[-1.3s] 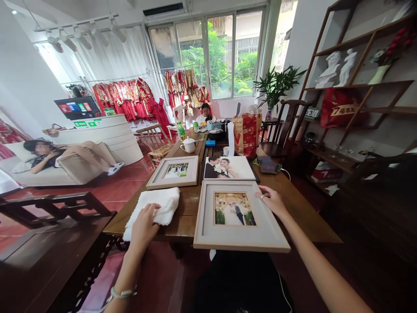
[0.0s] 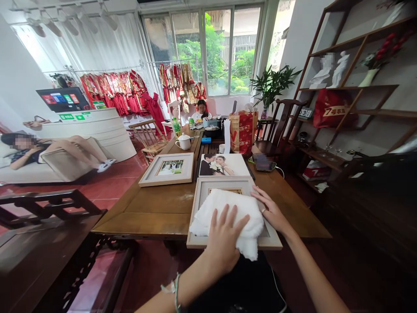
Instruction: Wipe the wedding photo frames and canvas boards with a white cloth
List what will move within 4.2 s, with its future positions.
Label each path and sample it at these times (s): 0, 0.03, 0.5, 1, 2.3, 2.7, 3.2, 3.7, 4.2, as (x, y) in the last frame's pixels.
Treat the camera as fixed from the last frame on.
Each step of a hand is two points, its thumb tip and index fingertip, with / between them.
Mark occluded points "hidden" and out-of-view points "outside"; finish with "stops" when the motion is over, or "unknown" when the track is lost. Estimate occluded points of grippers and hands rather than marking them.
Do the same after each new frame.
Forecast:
white cloth: (228, 221) (229, 222) (209, 196) (205, 206) (206, 213) (205, 206) (206, 207) (213, 199) (223, 217)
left hand: (232, 243)/(248, 214) (232, 247)/(248, 217) (220, 209)/(227, 188) (217, 222)/(224, 199) (216, 231)/(227, 207) (210, 225)/(218, 198) (209, 227)/(222, 203) (223, 214)/(226, 190) (235, 231)/(239, 210)

